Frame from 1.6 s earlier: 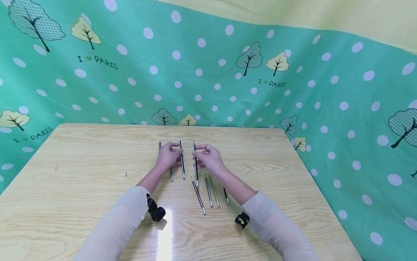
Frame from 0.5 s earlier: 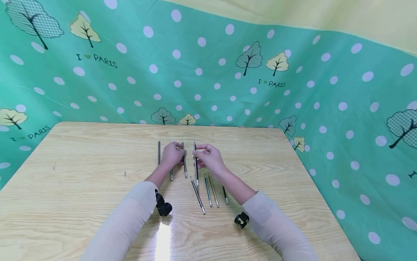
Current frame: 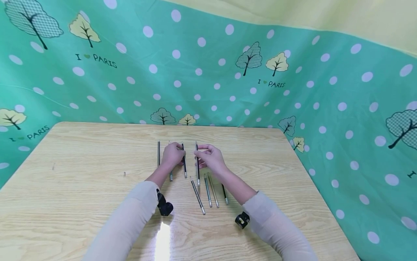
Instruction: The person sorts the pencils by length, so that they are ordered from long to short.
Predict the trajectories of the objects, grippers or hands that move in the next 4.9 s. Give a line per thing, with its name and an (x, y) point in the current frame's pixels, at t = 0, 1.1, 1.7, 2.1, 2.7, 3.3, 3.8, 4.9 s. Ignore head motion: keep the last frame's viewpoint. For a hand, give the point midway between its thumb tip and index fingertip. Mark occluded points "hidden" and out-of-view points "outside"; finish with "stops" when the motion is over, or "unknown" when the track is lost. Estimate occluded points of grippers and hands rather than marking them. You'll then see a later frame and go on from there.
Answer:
dark brown pencil: (197, 163) (204, 158) (206, 156) (204, 156) (202, 157) (200, 156) (198, 157) (194, 157)
right hand: (192, 150) (200, 145) (202, 142) (200, 142) (197, 142) (195, 143) (193, 143) (189, 146)

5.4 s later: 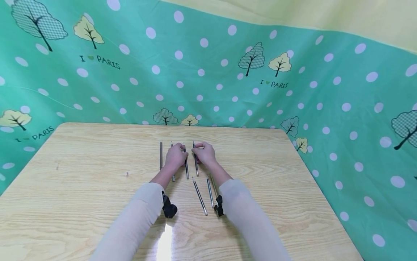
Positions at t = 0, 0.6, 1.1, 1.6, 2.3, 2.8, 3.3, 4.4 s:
left hand: (183, 151) (183, 151) (183, 151) (183, 151) (184, 150) (186, 151) (189, 162) (192, 189)
right hand: (190, 148) (190, 149) (190, 149) (190, 149) (193, 147) (195, 150) (201, 158) (209, 178)

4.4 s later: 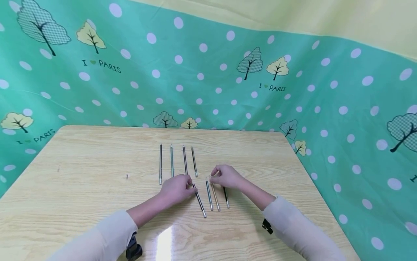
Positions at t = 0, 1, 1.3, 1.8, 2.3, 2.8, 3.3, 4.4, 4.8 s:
dark blue pencil: (199, 200) (197, 200) (190, 200) (187, 198) (186, 197) (185, 197) (185, 195) (186, 187) (187, 183)
yellow pencil: (214, 194) (216, 196) (216, 196) (215, 194) (215, 192) (215, 193) (216, 192) (214, 183) (210, 180)
left hand: (191, 190) (193, 192) (190, 191) (190, 189) (189, 188) (189, 186) (188, 185) (187, 174) (187, 169)
right hand: (208, 180) (207, 184) (207, 184) (206, 183) (206, 183) (205, 183) (205, 182) (204, 171) (202, 168)

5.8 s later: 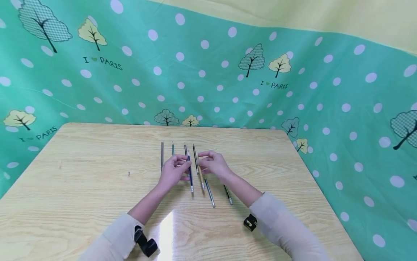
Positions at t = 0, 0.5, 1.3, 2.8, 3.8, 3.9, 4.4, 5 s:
dark blue pencil: (190, 174) (190, 173) (190, 170) (204, 157) (210, 158) (210, 158) (212, 160) (214, 160)
yellow pencil: (201, 173) (197, 174) (200, 172) (217, 160) (222, 158) stops
left hand: (187, 161) (186, 160) (186, 157) (200, 146) (205, 148) (206, 148) (207, 150) (210, 153)
right hand: (195, 159) (193, 159) (196, 156) (214, 146) (219, 144) (219, 144) stops

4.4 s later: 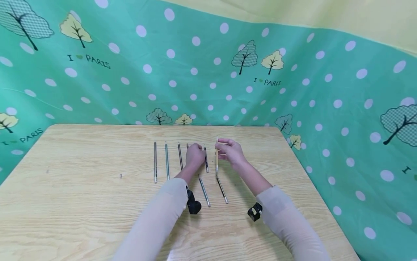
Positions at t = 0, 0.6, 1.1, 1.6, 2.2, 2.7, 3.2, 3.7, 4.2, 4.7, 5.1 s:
right hand: (214, 143) (217, 144) (218, 144) (215, 145) (211, 145) (209, 145) (207, 145) stops

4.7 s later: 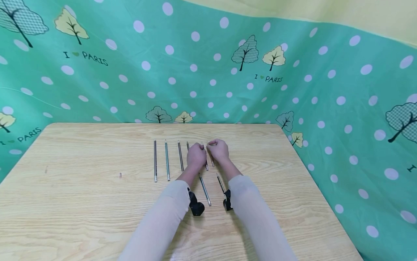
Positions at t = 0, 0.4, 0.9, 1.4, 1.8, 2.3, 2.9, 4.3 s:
left hand: (201, 150) (201, 150) (201, 150) (201, 148) (202, 148) (200, 149) (200, 158) (202, 185)
right hand: (205, 145) (206, 146) (206, 146) (207, 145) (209, 146) (214, 147) (216, 150) (214, 180)

